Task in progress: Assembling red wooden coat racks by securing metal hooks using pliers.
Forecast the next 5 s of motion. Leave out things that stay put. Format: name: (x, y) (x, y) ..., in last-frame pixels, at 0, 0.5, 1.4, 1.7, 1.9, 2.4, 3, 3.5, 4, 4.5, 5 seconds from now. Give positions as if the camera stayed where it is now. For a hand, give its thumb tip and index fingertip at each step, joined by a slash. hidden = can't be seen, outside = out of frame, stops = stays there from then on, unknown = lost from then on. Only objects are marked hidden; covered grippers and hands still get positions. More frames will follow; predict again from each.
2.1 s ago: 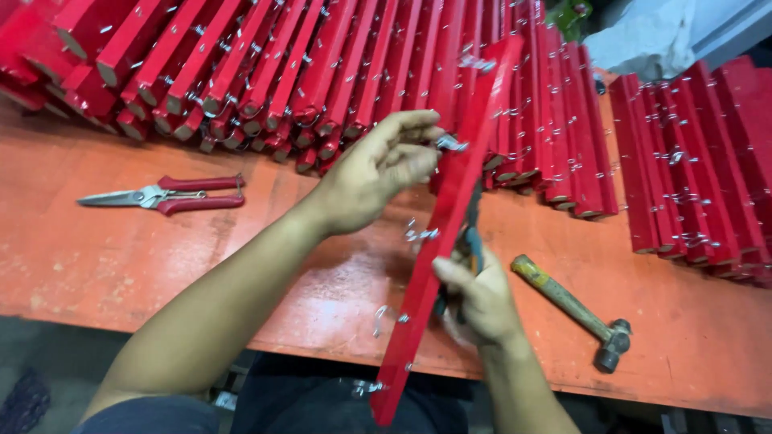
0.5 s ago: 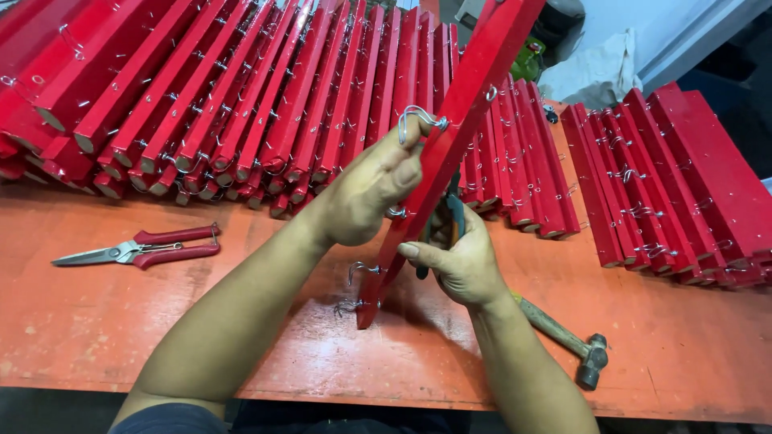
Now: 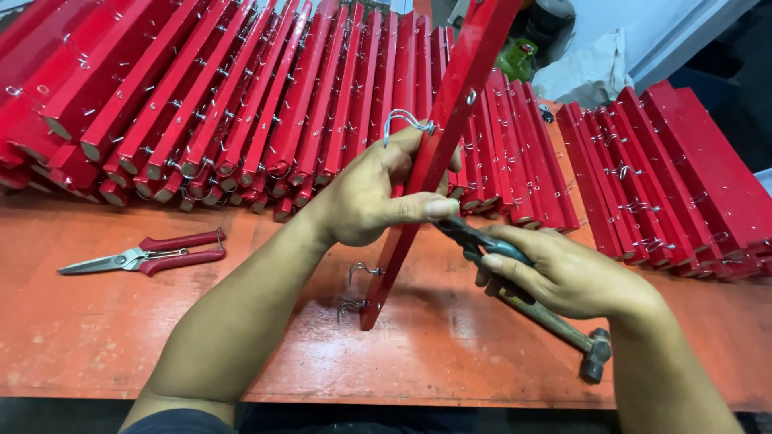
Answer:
red wooden coat rack with metal hooks: (427, 175) (426, 175) (405, 166) (418, 194) (427, 201) (457, 221) (485, 247) (431, 299) (400, 314) (391, 317) (390, 322)
pliers with teal handles: (480, 246) (475, 242) (426, 243) (450, 240) (463, 237) (508, 230) (495, 260) (471, 246) (427, 252) (425, 255) (425, 261)
left hand: (453, 207)/(455, 170) (451, 212)/(443, 175) (418, 132)/(429, 134) (434, 122)/(434, 130) (432, 133)/(439, 124) (408, 195)/(412, 193) (460, 342)/(462, 348) (422, 209)/(431, 209) (412, 250)/(427, 225) (397, 254)/(411, 224) (403, 270)/(419, 228)
right hand: (488, 262)/(468, 250) (482, 258)/(465, 257) (422, 245)/(411, 275) (427, 273)/(427, 249) (453, 268)/(440, 248) (495, 266)/(488, 211) (529, 217)/(480, 210) (436, 268)/(437, 258) (390, 287)/(400, 276) (395, 291)/(404, 281) (392, 298)/(401, 287)

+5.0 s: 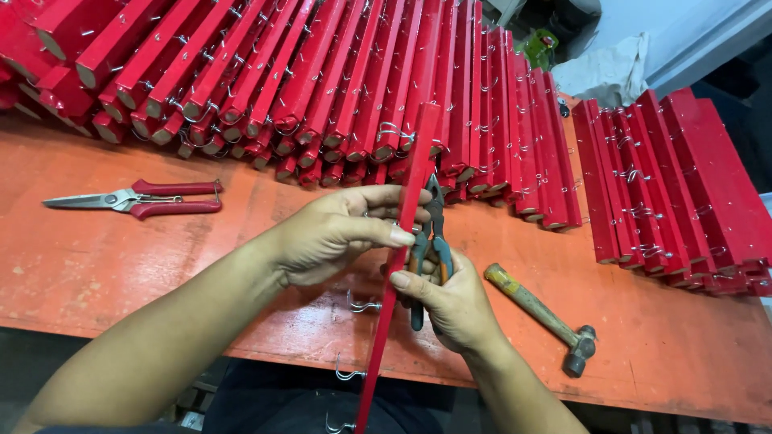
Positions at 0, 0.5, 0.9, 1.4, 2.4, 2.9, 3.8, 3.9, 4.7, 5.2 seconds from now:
red wooden coat rack with metal hooks: (390, 295) (374, 291) (383, 295) (375, 290) (391, 300) (391, 307) (400, 316) (402, 316) (384, 324) (376, 334)
pliers with teal handles: (431, 239) (464, 262) (459, 267) (440, 269) (421, 281) (425, 290) (431, 299) (434, 300) (415, 306) (439, 293)
left hand: (413, 243)/(431, 203) (404, 256)/(403, 220) (414, 264)/(410, 222) (403, 257)/(401, 217) (424, 231)/(412, 188) (404, 118)/(394, 133) (417, 150)/(423, 164) (420, 138)/(428, 143) (447, 186)/(462, 152) (436, 215)/(432, 165)
right hand: (392, 272)/(402, 263) (468, 273)/(455, 287) (465, 284)/(470, 303) (443, 254)/(461, 303) (388, 318)/(390, 287) (391, 325)/(392, 291) (392, 341)/(397, 308) (392, 342)/(394, 309) (371, 351)/(377, 315) (435, 310)/(413, 309)

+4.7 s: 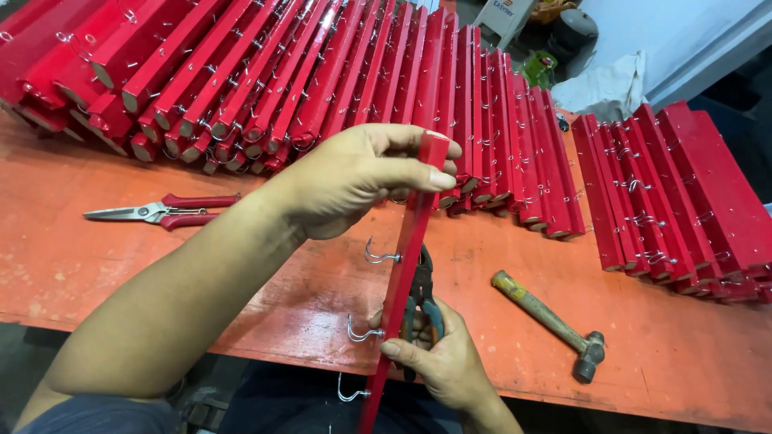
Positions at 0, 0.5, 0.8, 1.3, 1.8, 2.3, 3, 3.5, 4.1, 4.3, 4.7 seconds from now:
red wooden coat rack with metal hooks: (393, 316) (387, 321) (394, 329) (398, 325) (389, 312) (407, 279) (539, 203) (548, 141) (523, 142) hidden hidden
pliers with teal handles: (422, 304) (445, 291) (509, 248) (505, 225) (429, 244) (429, 306) (591, 248) (578, 140) (540, 123) (545, 134) (608, 163)
left hand: (447, 184)/(461, 156) (439, 212)/(434, 168) (447, 222)/(441, 176) (449, 221)/(445, 172) (431, 202)/(432, 159) (454, 137)/(459, 97) (520, 98)/(504, 59) (489, 159)/(500, 133) (484, 162)/(495, 135) (483, 162)/(495, 136) (483, 156)/(494, 131)
right hand: (382, 345)/(387, 314) (441, 306)/(421, 307) (523, 273)/(488, 240) (515, 239)/(526, 268) (449, 228)/(422, 279) (419, 333)/(414, 324) (553, 260)/(555, 242) (551, 162)/(564, 164) (527, 140)/(536, 141) (535, 144)/(545, 150) (595, 177)/(605, 177)

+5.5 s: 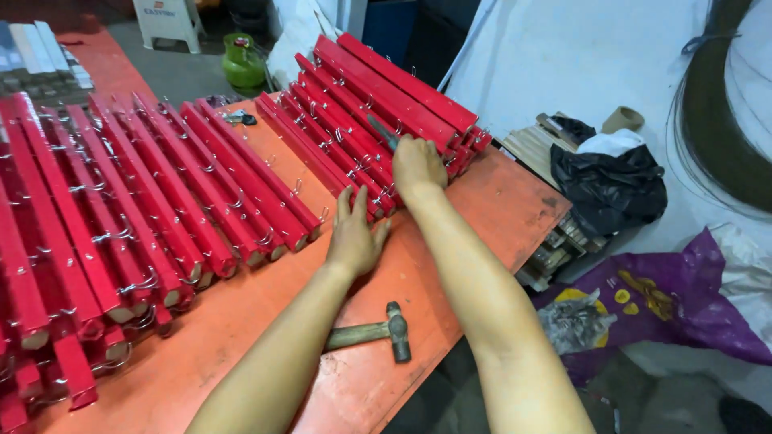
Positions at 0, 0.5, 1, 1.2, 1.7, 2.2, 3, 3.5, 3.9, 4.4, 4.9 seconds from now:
pliers with teal handles: (390, 137) (395, 134) (396, 137) (368, 164) (196, 182) outside outside outside outside outside outside
red wooden coat rack with metal hooks: (381, 89) (380, 95) (292, 106) (222, 172) outside outside outside outside outside outside outside
left hand: (388, 224)/(364, 189) (380, 222)/(355, 190) (354, 208)/(348, 169) (273, 219)/(269, 174) outside outside unknown
right hand: (405, 153)/(406, 151) (412, 142)/(415, 141) (427, 153)/(415, 129) (397, 158)/(381, 143) (154, 187)/(174, 142) outside outside outside outside outside outside

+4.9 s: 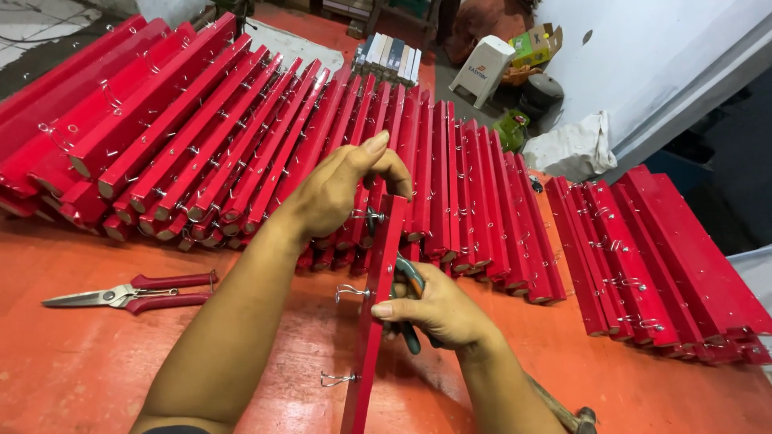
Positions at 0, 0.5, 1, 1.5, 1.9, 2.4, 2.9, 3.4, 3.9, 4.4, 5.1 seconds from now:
pliers with teal handles: (408, 289) (463, 281) (481, 290) (474, 307) (427, 331) (423, 357) (417, 361) (460, 383) (468, 388) (395, 400) (449, 370)
red wooden coat rack with metal hooks: (367, 350) (371, 371) (378, 389) (377, 393) (379, 406) (377, 403) (374, 419) (375, 423) (384, 425) (365, 417) (429, 340)
left hand: (382, 135)/(410, 200) (419, 189)/(417, 226) (437, 227)/(420, 243) (434, 226)/(415, 241) (448, 230)/(410, 244) (397, 225)/(428, 203) (394, 273)/(430, 290) (420, 299)/(427, 287) (428, 311)/(435, 292) (403, 289)/(383, 308) (407, 334)/(416, 268)
right hand: (375, 310)/(373, 291) (472, 302)/(459, 306) (496, 302)/(479, 315) (481, 291)/(496, 354) (448, 314)/(415, 364) (392, 384)/(394, 348) (385, 395)/(387, 359) (459, 390)/(439, 401) (477, 394)/(453, 406) (412, 383)/(387, 433) (419, 389)/(417, 361)

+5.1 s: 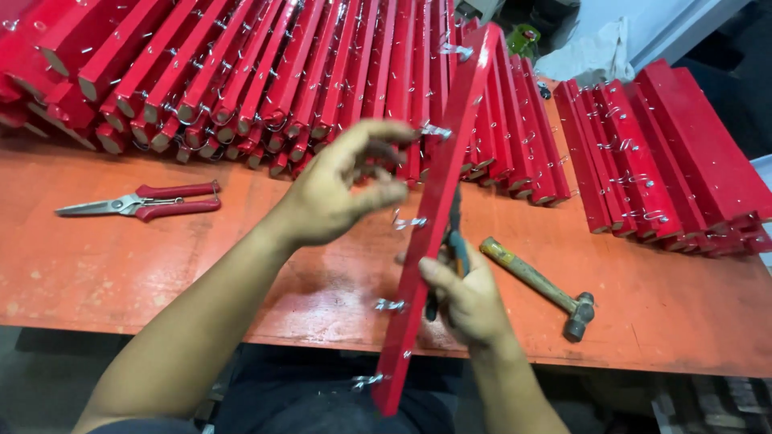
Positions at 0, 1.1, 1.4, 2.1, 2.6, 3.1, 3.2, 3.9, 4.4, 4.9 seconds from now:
pliers with teal handles: (452, 247) (423, 191) (424, 184) (471, 223) (466, 220) (451, 228) (431, 240) (417, 223) (485, 200) (553, 159)
red wooden coat rack with metal hooks: (432, 222) (401, 166) (399, 164) (398, 172) (406, 172) (391, 165) (387, 164) (382, 152) (424, 164) (506, 159)
left hand: (406, 190)/(413, 134) (378, 113)/(427, 110) (365, 105)/(422, 106) (422, 146)/(429, 131) (438, 170)/(427, 154) (419, 152)/(406, 153) (409, 138)/(403, 132) (380, 70)/(406, 104) (380, 106)/(383, 93) (396, 202)/(402, 218)
right hand: (423, 264)/(421, 244) (373, 214)/(391, 200) (372, 215)/(389, 194) (470, 229)/(457, 241) (475, 232)/(453, 229) (456, 216)/(466, 250) (440, 221)/(439, 272) (401, 229)/(397, 241) (513, 215)/(465, 183) (535, 174)/(527, 134)

